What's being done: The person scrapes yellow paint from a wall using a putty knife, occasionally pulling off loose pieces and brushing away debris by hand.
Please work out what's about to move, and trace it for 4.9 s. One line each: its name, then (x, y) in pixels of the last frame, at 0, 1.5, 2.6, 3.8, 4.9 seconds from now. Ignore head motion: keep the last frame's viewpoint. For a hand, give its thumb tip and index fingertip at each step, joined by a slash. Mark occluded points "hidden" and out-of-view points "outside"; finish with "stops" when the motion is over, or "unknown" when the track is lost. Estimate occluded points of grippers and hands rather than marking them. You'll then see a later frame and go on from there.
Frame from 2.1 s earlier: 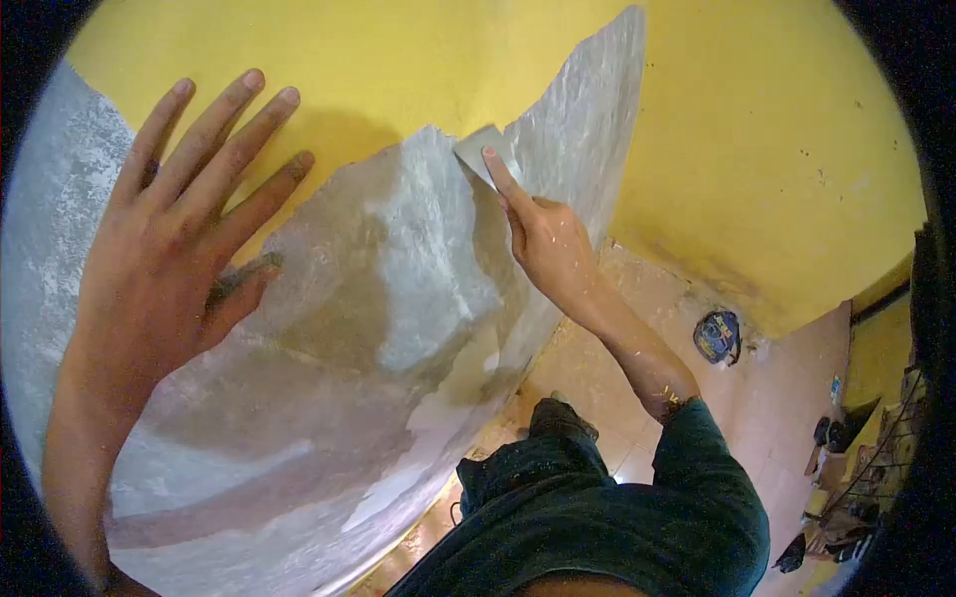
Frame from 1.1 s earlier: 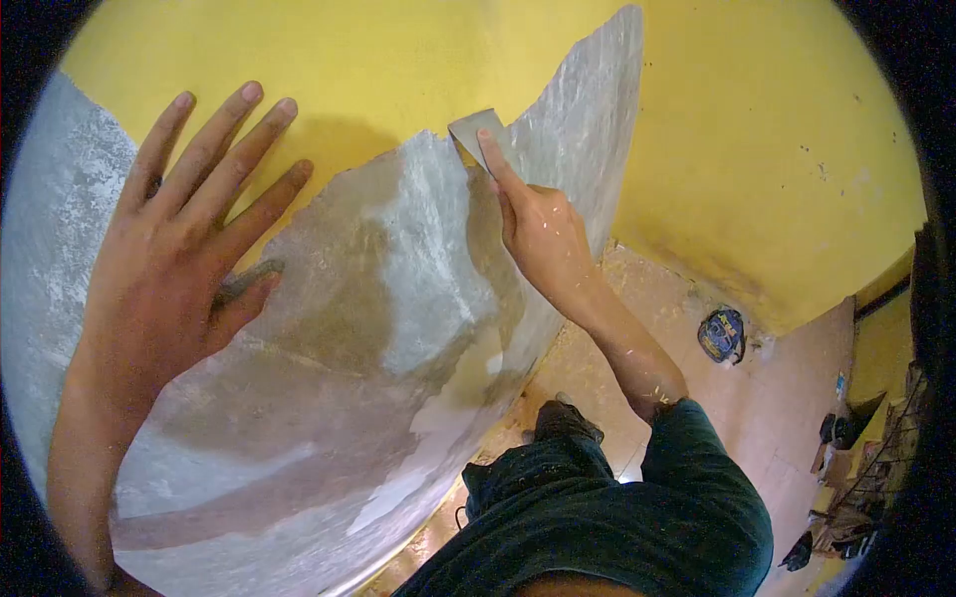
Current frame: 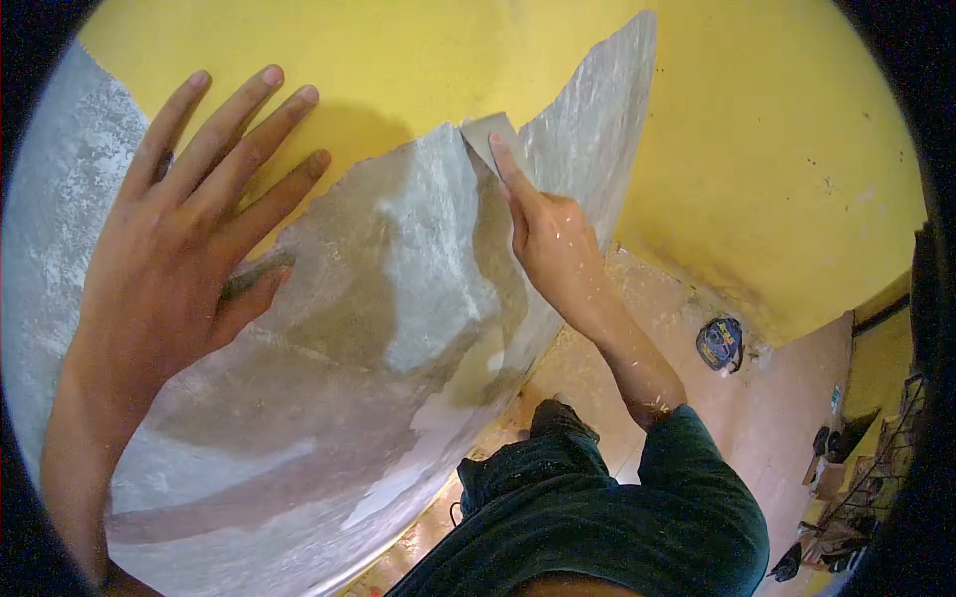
metal putty knife: (499, 155) (500, 150) (583, 301) (596, 321) (511, 150)
left hand: (261, 273)/(308, 156) (261, 271)/(314, 161) (456, 221)/(502, 166) (252, 27)/outside unknown
right hand: (514, 203)/(503, 141) (505, 191)/(503, 133) (574, 311)/(577, 271) (587, 332)/(588, 296) (528, 195)/(509, 151)

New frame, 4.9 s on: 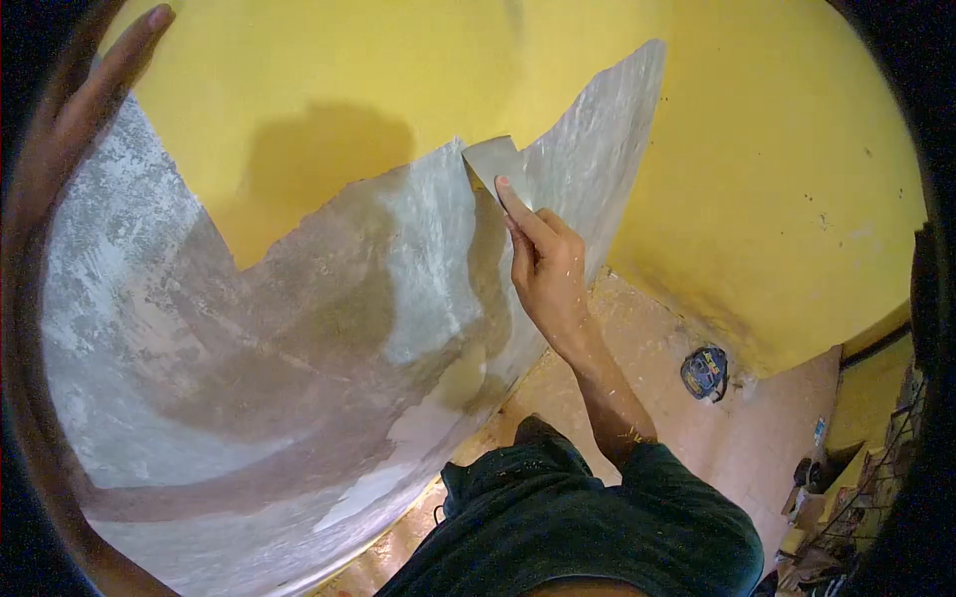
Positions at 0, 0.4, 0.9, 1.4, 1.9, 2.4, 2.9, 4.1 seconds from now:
metal putty knife: (502, 178) (501, 156) (500, 154) (497, 188) (433, 291) (414, 243) (508, 153) (502, 177)
right hand: (516, 223)/(500, 179) (521, 219)/(499, 155) (514, 214)/(497, 154) (506, 228)/(496, 181) (459, 339)/(431, 264) (434, 313)/(413, 257) (519, 200)/(506, 154) (517, 220)/(497, 172)

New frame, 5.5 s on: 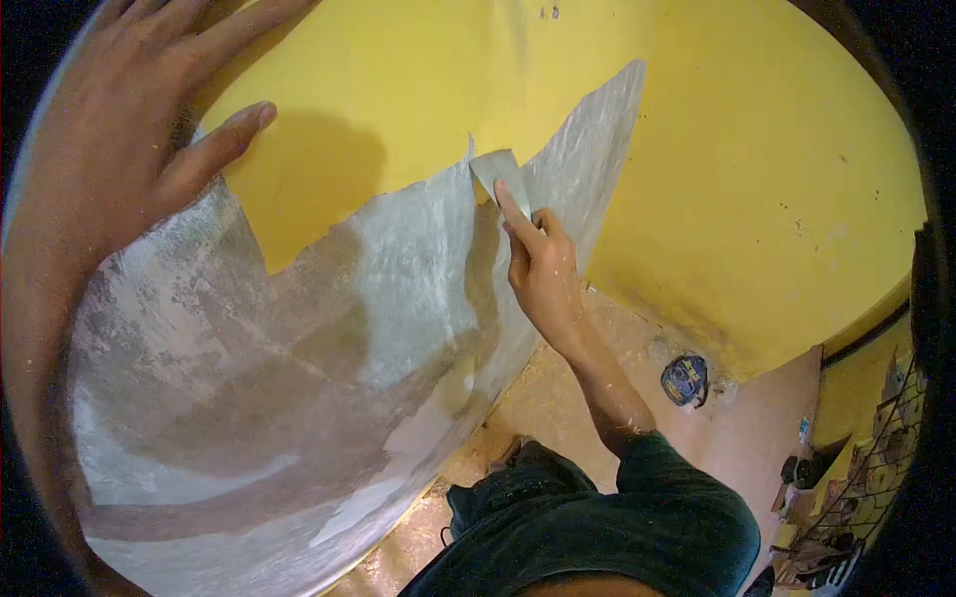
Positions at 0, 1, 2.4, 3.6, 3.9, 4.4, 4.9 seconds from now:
metal putty knife: (503, 187) (502, 164) (497, 180) (489, 186) (482, 193) (489, 174) (492, 149)
right hand: (514, 236)/(497, 176) (516, 210)/(500, 159) (507, 238)/(494, 176) (501, 229)/(489, 176) (496, 233)/(485, 180) (501, 224)/(488, 169) (499, 200)/(491, 148)

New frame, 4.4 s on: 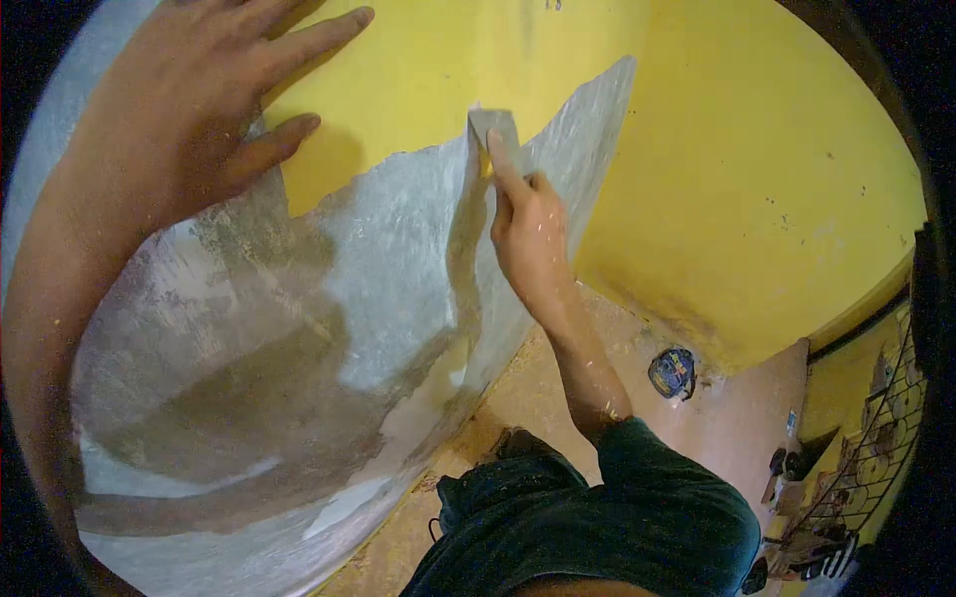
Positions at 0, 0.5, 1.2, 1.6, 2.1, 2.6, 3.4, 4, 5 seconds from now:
metal putty knife: (497, 145) (501, 121) (491, 159) (494, 147) (488, 163) (484, 175) (488, 161) (483, 185) (478, 177)
right hand: (507, 192)/(497, 139) (506, 169)/(500, 120) (500, 196)/(489, 144) (501, 199)/(493, 145) (496, 215)/(486, 159) (490, 219)/(481, 166) (490, 213)/(482, 151) (487, 223)/(485, 175) (484, 219)/(480, 164)

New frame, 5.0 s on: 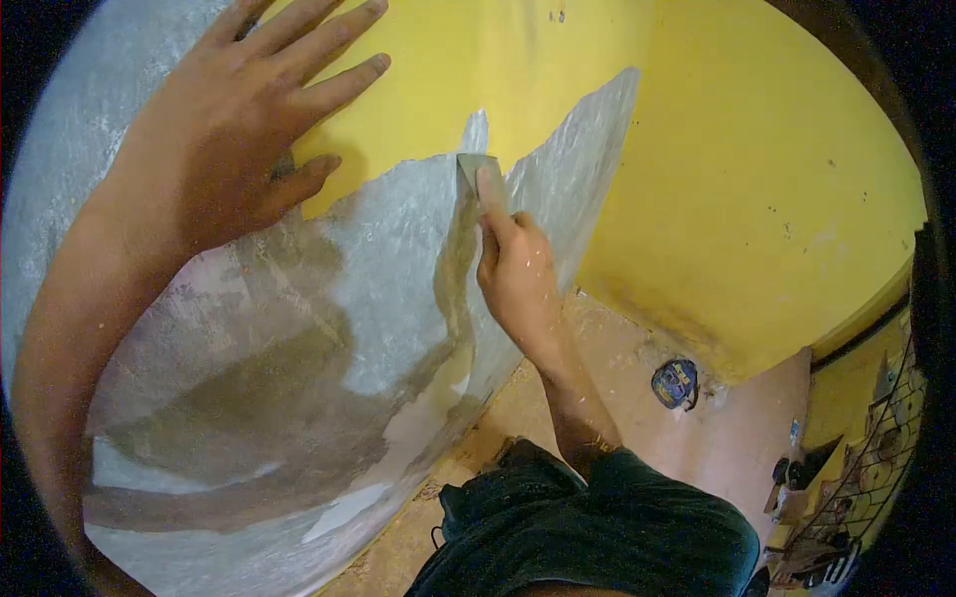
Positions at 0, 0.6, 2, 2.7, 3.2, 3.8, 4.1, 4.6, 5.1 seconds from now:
metal putty knife: (484, 185) (478, 197) (474, 187) (491, 159) (483, 174) (493, 140) (483, 175) (483, 171) (483, 163)
right hand: (489, 225)/(486, 172) (487, 233)/(478, 177) (483, 234)/(475, 177) (496, 202)/(490, 142) (490, 212)/(482, 157) (495, 185)/(493, 124) (493, 225)/(482, 162) (494, 220)/(484, 160) (489, 204)/(482, 149)

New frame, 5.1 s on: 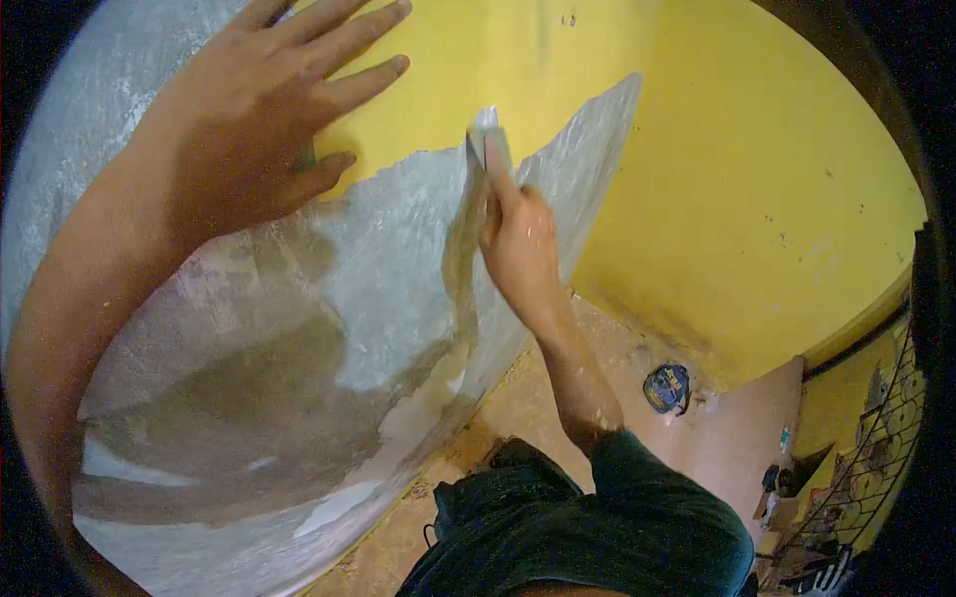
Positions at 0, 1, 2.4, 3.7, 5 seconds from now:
metal putty knife: (493, 160) (495, 167) (571, 357) (459, 228) (466, 203)
left hand: (354, 152)/(385, 62) (357, 148)/(387, 55) (491, 342)/(488, 307) (469, 222)/(463, 274) (470, 194)/(480, 255)
right hand: (497, 200)/(492, 145) (495, 198)/(495, 133) (562, 339)/(563, 305) (508, 273)/(492, 304) (518, 246)/(510, 274)

